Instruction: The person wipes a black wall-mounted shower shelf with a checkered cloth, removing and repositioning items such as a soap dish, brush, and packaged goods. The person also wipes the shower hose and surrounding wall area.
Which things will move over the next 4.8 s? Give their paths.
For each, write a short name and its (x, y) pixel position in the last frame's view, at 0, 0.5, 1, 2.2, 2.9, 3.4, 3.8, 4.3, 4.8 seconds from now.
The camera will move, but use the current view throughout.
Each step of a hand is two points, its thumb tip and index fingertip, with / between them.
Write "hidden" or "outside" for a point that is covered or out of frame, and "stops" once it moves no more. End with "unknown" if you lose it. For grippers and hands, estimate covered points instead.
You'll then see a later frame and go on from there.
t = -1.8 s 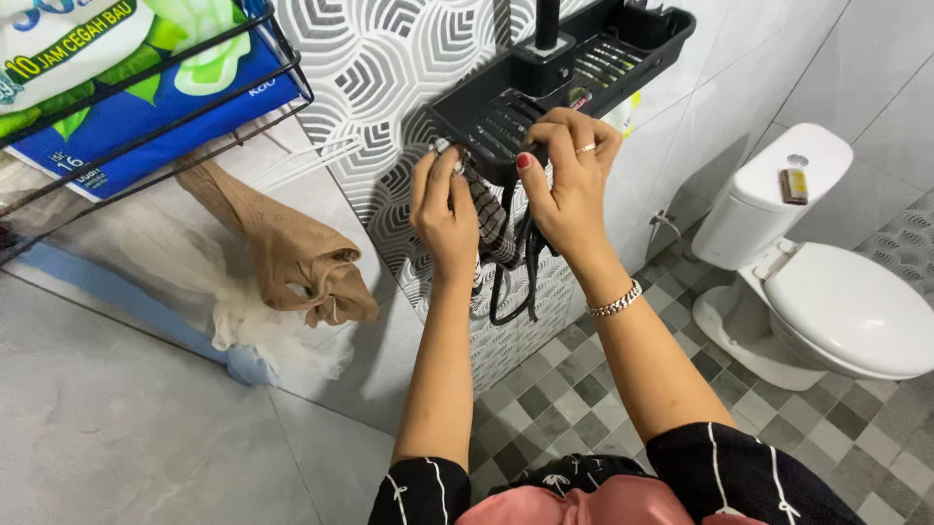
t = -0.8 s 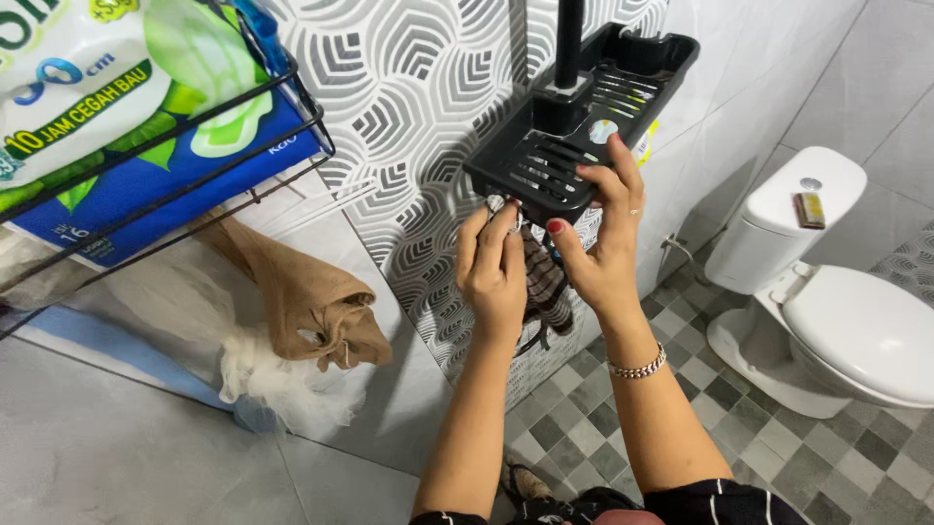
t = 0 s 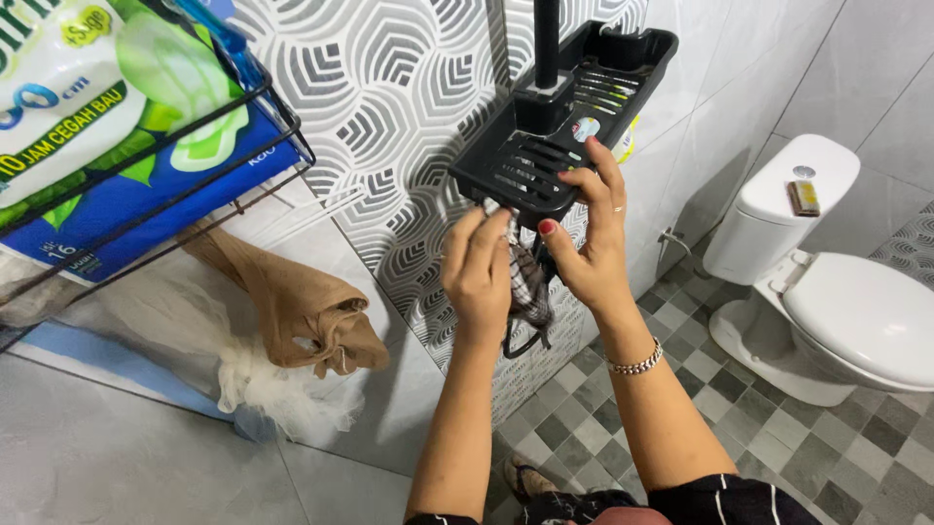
black-and-white checkered cloth: (527, 280) (518, 268) (521, 283) (538, 288) (554, 297) (552, 283) (533, 299) (522, 273) (515, 288)
left hand: (503, 232)/(504, 212) (486, 223)/(480, 204) (468, 222)/(460, 203) (506, 230)/(494, 210) (523, 240)/(514, 221) (521, 245)/(518, 221) (485, 246)/(480, 228) (480, 226)/(479, 202) (462, 230)/(453, 212)
right hand: (542, 220)/(564, 176) (533, 220)/(543, 182) (532, 223)/(540, 186) (581, 205)/(570, 187) stops

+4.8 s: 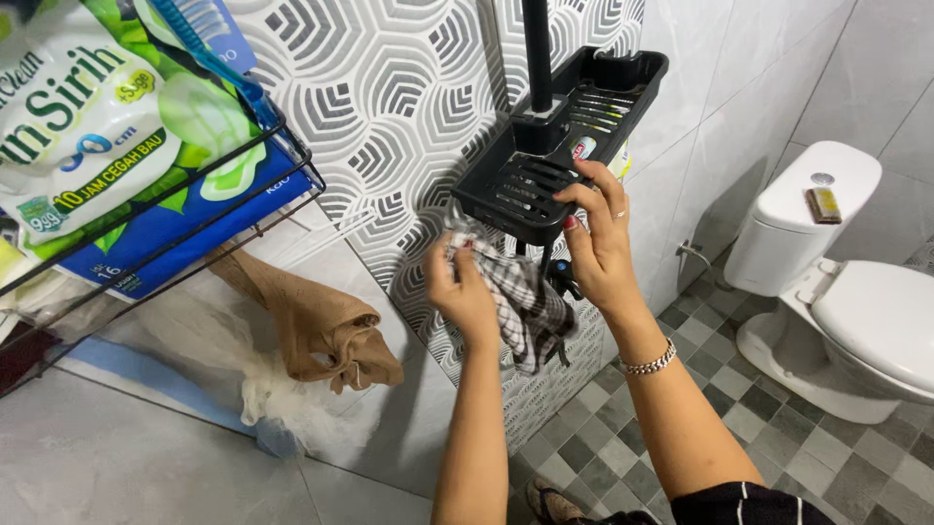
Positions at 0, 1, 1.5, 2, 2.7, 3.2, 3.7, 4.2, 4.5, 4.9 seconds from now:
black-and-white checkered cloth: (515, 296) (514, 287) (512, 277) (528, 274) (466, 271) (473, 282) (471, 272) (477, 264) (469, 267) (478, 260)
left hand: (464, 243)/(454, 227) (474, 238)/(468, 220) (466, 227)/(453, 213) (461, 218)/(449, 197) (456, 176)/(448, 161) (473, 170)/(463, 167) (490, 145)/(479, 148) (476, 168)/(468, 164) (506, 120)/(495, 126) (530, 141)/(528, 128)

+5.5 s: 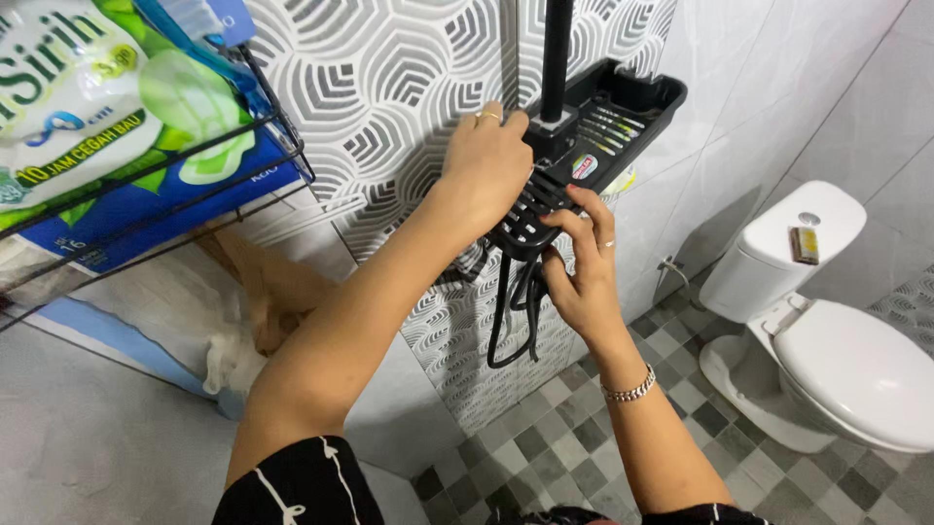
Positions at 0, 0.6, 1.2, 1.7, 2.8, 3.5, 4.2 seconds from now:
black-and-white checkered cloth: (470, 260) (462, 262) (474, 250) (465, 252) (469, 248) (460, 172) (461, 251)
left hand: (508, 165)/(508, 162) (515, 159)/(517, 156) (533, 169)/(536, 171) (504, 167)/(507, 168) (515, 183)/(514, 170) (542, 178)/(542, 177) (486, 188)/(487, 186)
right hand: (553, 254)/(548, 222) (553, 253)/(548, 223) (552, 251)/(547, 221) (565, 243)/(547, 215) (581, 233)/(576, 201) (575, 236)/(571, 203) (574, 235)/(564, 202)

